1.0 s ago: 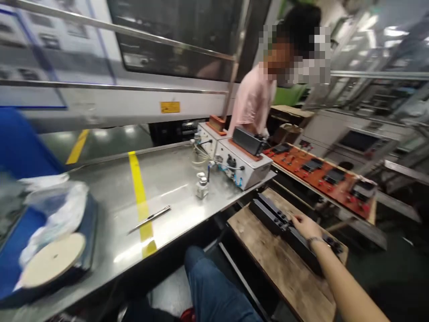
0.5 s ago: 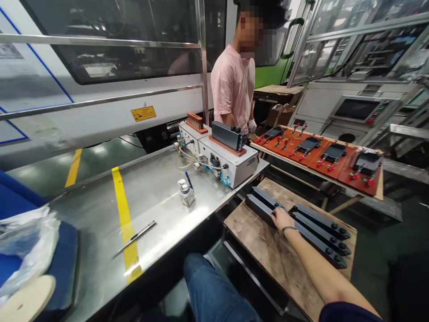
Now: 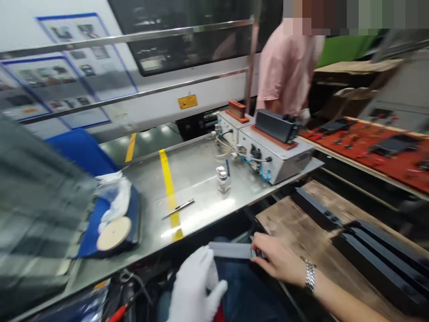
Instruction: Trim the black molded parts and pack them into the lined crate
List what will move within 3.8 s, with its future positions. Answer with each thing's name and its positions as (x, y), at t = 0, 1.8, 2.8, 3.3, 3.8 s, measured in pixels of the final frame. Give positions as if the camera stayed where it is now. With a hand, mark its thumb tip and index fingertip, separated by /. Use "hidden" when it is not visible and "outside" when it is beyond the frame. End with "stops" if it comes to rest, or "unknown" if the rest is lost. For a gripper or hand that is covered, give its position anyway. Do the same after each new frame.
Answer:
black molded plastic housing: (231, 251) outside outside outside outside
slim metal trimming knife: (179, 208) (178, 283) (183, 310) (171, 310) (169, 282)
left hand: (217, 288)/(212, 257) outside/(130, 303) unknown
right hand: (253, 261)/(253, 257) (191, 286)/(178, 290) (188, 313)/(186, 317) (185, 320)/(167, 318) (167, 299)/(163, 295)

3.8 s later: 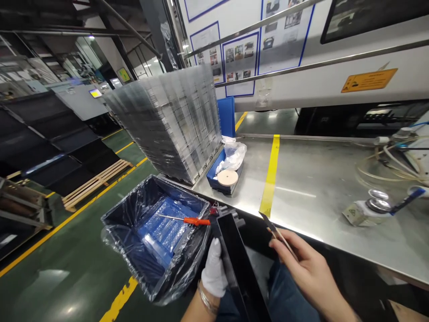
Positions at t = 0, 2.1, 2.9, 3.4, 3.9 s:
black molded plastic housing: (240, 268) (258, 291) (236, 272) (237, 275) (243, 265)
slim metal trimming knife: (278, 235) (276, 268) (276, 241) (253, 243) (264, 236)
left hand: (219, 241)/(231, 237) (253, 312)/(246, 250) (209, 246)/(231, 246) (207, 254)/(228, 247) (237, 262)/(233, 233)
right hand: (273, 244)/(267, 238) (291, 280)/(282, 277) (288, 259)/(275, 245) (266, 254)/(254, 243) (280, 249)/(265, 237)

